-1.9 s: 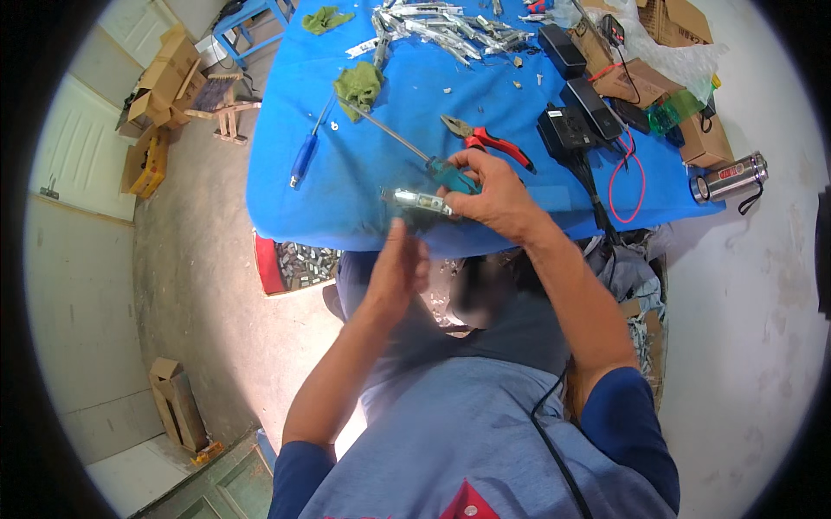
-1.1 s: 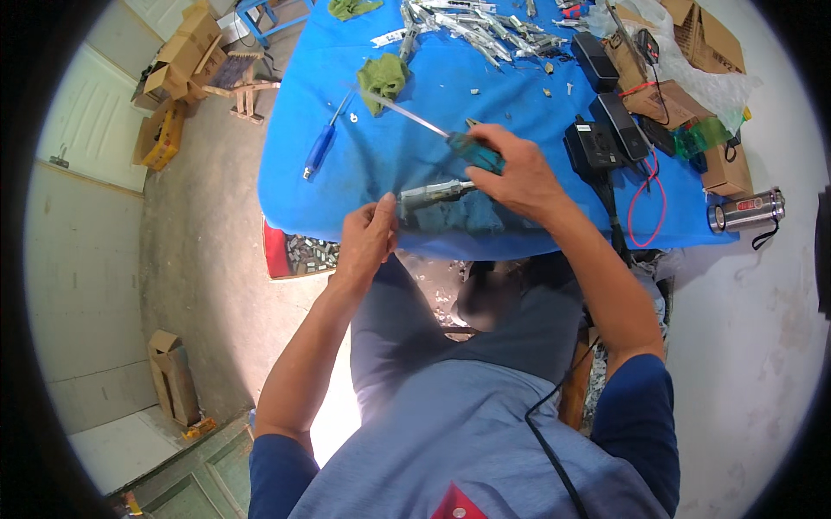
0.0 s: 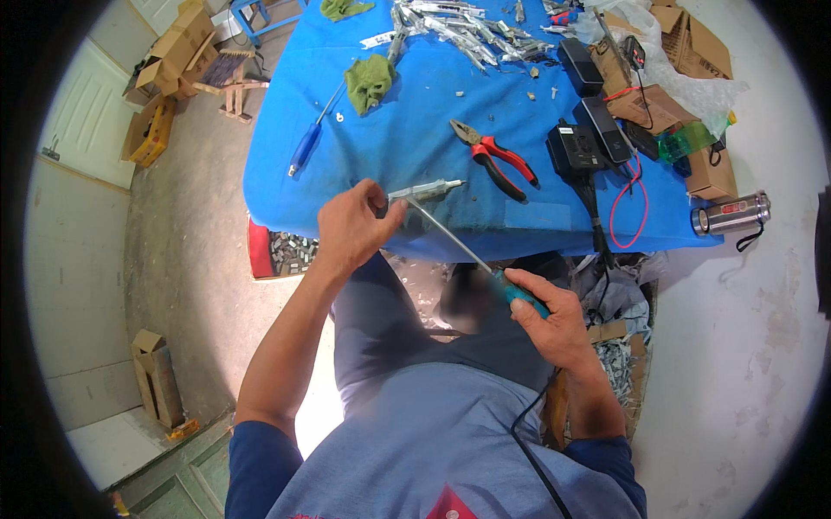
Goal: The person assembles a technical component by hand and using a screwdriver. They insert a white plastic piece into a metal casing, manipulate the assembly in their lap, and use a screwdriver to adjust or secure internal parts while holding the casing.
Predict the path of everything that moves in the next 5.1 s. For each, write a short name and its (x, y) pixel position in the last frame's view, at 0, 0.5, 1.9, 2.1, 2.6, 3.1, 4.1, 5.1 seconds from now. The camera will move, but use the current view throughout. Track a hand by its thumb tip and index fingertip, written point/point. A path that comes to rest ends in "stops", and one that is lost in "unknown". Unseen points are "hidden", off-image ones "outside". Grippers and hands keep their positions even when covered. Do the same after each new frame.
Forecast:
teal-handled screwdriver: (492, 274) (489, 268) (494, 257) (497, 258) (491, 261) (483, 250) (470, 259) (484, 269)
metal component with cylindrical casing: (421, 192) (420, 191) (416, 188) (417, 189) (417, 187) (413, 180) (410, 175) (418, 188)
left hand: (400, 206)/(375, 208) (400, 210)/(379, 213) (396, 206)/(386, 212) (394, 202)/(383, 209) (396, 203)/(384, 211) (383, 191)/(376, 197) (386, 191)/(377, 197) (395, 208)/(385, 216)
right hand: (516, 306)/(512, 276) (512, 302)/(510, 271) (516, 284)/(512, 258) (519, 283)/(515, 256) (515, 287)/(511, 261) (508, 264)/(500, 250) (492, 274)/(483, 262) (507, 294)/(502, 268)

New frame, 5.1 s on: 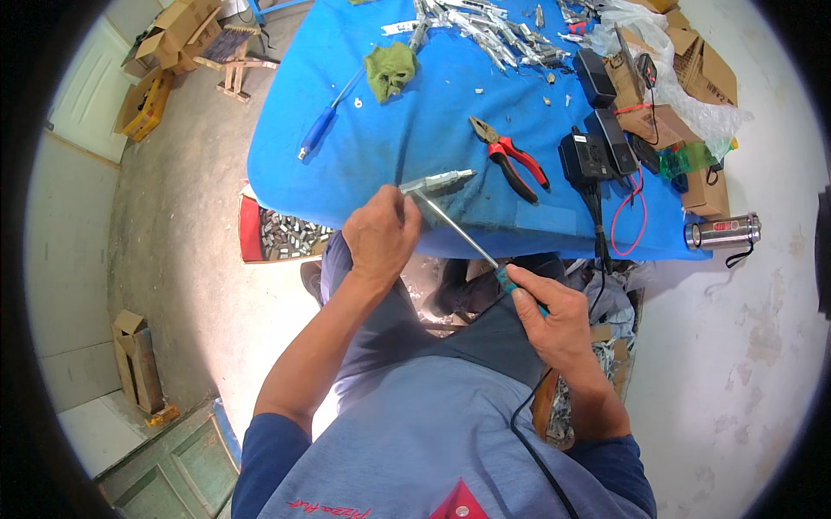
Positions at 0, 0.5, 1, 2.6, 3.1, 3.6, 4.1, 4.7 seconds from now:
teal-handled screwdriver: (499, 267) (496, 270) (484, 261) (520, 116) stops
metal component with cylindrical casing: (434, 182) (433, 185) (427, 173) hidden (456, 303) (441, 362) (449, 366) (447, 358)
left hand: (409, 200)/(397, 207) (407, 201)/(398, 209) (402, 190)/(391, 197) (419, 242)/(413, 256) (419, 288)/(430, 314) (426, 317)/(449, 327) (454, 332)/(468, 352) (440, 320)/(453, 345)
right hand: (519, 294)/(516, 268) (515, 297)/(513, 273) (506, 281)/(500, 261) (436, 261)/(442, 239) (462, 310)/(454, 310) (446, 351)/(443, 341) (469, 339)/(467, 332) (470, 352)/(472, 345)

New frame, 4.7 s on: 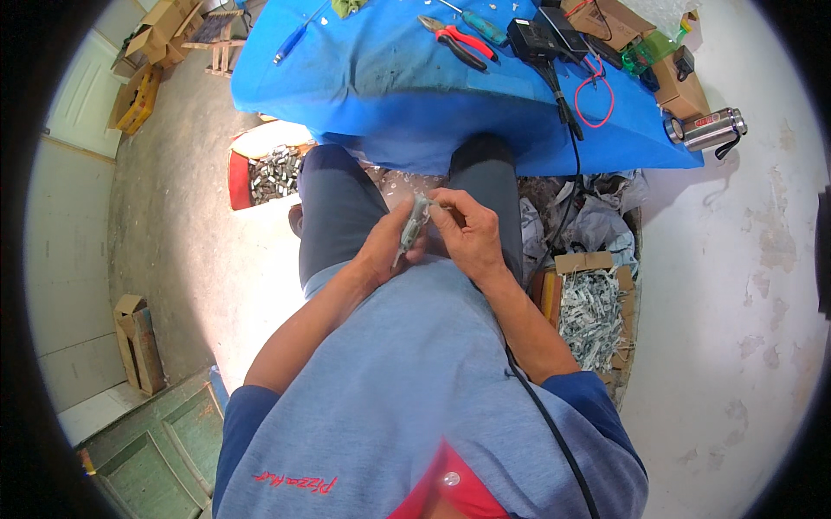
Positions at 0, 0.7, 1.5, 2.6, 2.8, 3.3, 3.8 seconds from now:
metal component with cylindrical casing: (413, 228) (408, 240) (411, 227) (417, 231) (418, 231) (435, 232) (436, 229)
left hand: (405, 193)/(421, 220) (389, 187)/(402, 213) (392, 188)/(403, 212) (398, 199)/(409, 221) (400, 204)/(412, 221) (419, 222)/(422, 234) (442, 242)/(430, 249)
right hand: (433, 208)/(436, 203) (436, 261)/(441, 232) (441, 234)/(429, 230) (438, 250)/(441, 233) (443, 247)/(445, 232) (467, 235)/(464, 222) (463, 221)/(462, 213)

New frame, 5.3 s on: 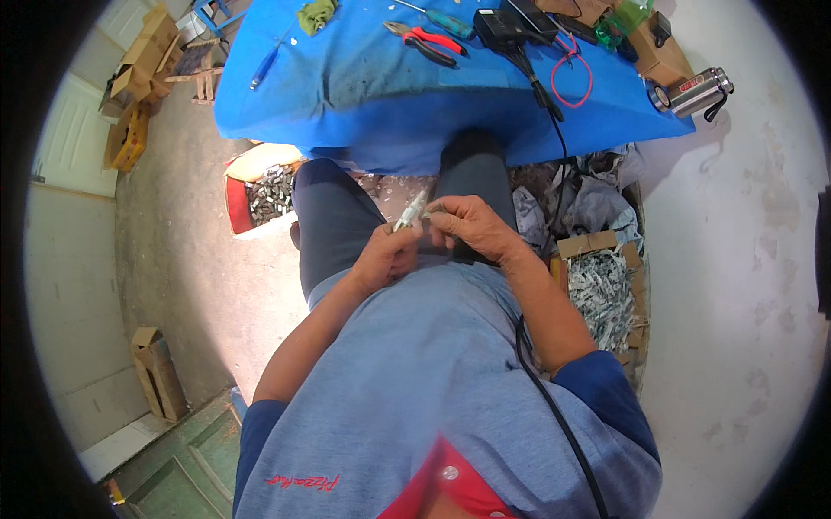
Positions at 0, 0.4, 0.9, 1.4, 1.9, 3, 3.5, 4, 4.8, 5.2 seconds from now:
metal component with cylindrical casing: (409, 214) (426, 226) (435, 225) (395, 208) (392, 205) (416, 219) (437, 238) (431, 250) stops
thin metal strip: (430, 214) (456, 221) (465, 232) (617, 256) hidden hidden hidden hidden hidden hidden
left hand: (418, 229)/(404, 247) (435, 242)/(425, 252) (440, 236)/(432, 254) (401, 220)/(395, 243) (397, 214)/(392, 234) (426, 235)/(420, 243) (439, 252)/(431, 256) (439, 259)/(426, 255) (442, 255)/(430, 254) (440, 260)/(431, 265)
right hand: (432, 218)/(423, 223) (453, 228)/(451, 231) (463, 244)/(453, 237) (609, 259)/(615, 251) (651, 276)/(648, 275) (427, 205)/(413, 209) (459, 241)/(456, 227) (447, 252)/(450, 248) (421, 233)/(444, 245) (423, 231)/(440, 251)

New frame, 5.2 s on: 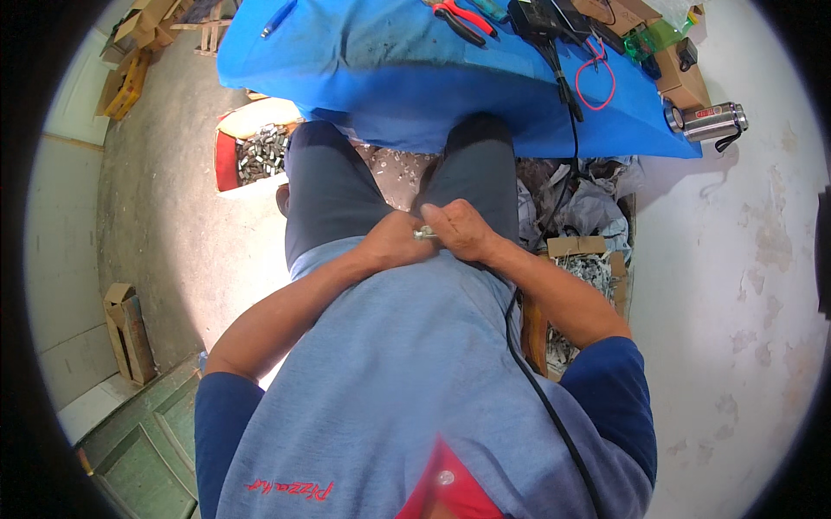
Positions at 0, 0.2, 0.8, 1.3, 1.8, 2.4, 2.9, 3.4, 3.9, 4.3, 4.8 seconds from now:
metal component with cylindrical casing: (423, 234) (415, 233) (409, 234) (395, 226) (404, 205) (420, 211) (417, 223) (416, 218) (412, 222) (422, 212) (405, 192)
white and silver insert piece: hidden hidden hidden hidden hidden hidden (446, 227) (441, 222) (448, 225) (446, 226) (465, 222)
left hand: (436, 242)/(425, 246) (433, 244)/(423, 252) (429, 244)/(418, 251) (411, 237)/(404, 248) (422, 222)/(410, 229) (416, 170)/(440, 211) (412, 177)/(440, 216) (413, 187)/(410, 238) (408, 189)/(401, 239) (417, 202)/(414, 240) (423, 181)/(422, 207)
right hand: (424, 209)/(437, 233) (417, 209)/(430, 232) (412, 217)/(425, 224) (410, 200)/(401, 220) (424, 171)/(366, 190) (440, 190)/(399, 197) (452, 190)/(415, 206) (451, 201)/(424, 226) (435, 188)/(422, 245) (440, 184)/(450, 241) (437, 165)/(416, 199)

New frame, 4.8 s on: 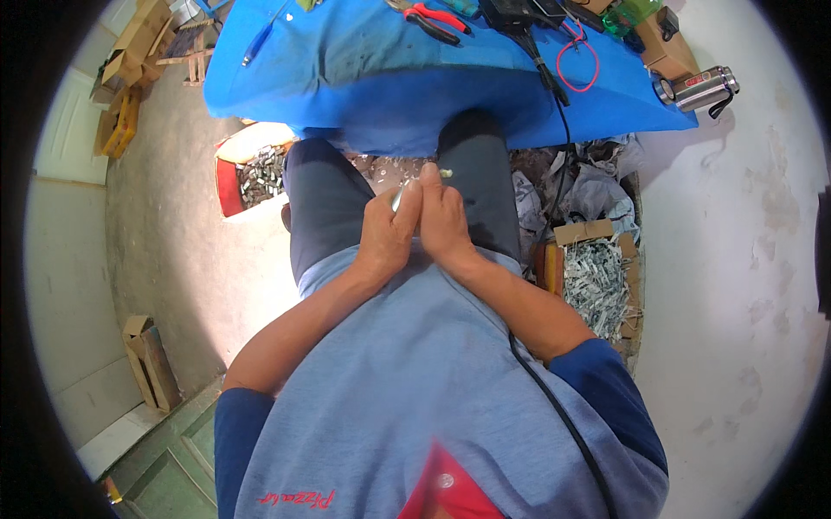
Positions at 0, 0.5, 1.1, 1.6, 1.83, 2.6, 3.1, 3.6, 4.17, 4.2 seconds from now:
metal component with cylindrical casing: (399, 199) (388, 205) (396, 214) (361, 203) (319, 204) (228, 173) hidden hidden hidden hidden
white and silver insert piece: (461, 220) (478, 214) hidden hidden hidden hidden hidden hidden hidden hidden
left hand: (414, 185)/(418, 211) (376, 181)/(389, 225) (408, 214)/(402, 240) (374, 194)/(375, 217) (326, 198)/(336, 218) (215, 177)/(238, 177) (320, 233)/(327, 240) (328, 250)/(325, 261) (319, 242)/(319, 256) (317, 242)/(318, 256)
right hand: (426, 168)/(413, 203) (496, 180)/(473, 224) (625, 217)/(622, 216) (446, 178)/(452, 170) (466, 156)/(474, 146) (520, 144)/(513, 154) (511, 152)/(496, 163) (504, 169)/(495, 181) (490, 163)/(486, 178) (491, 163)/(487, 178)

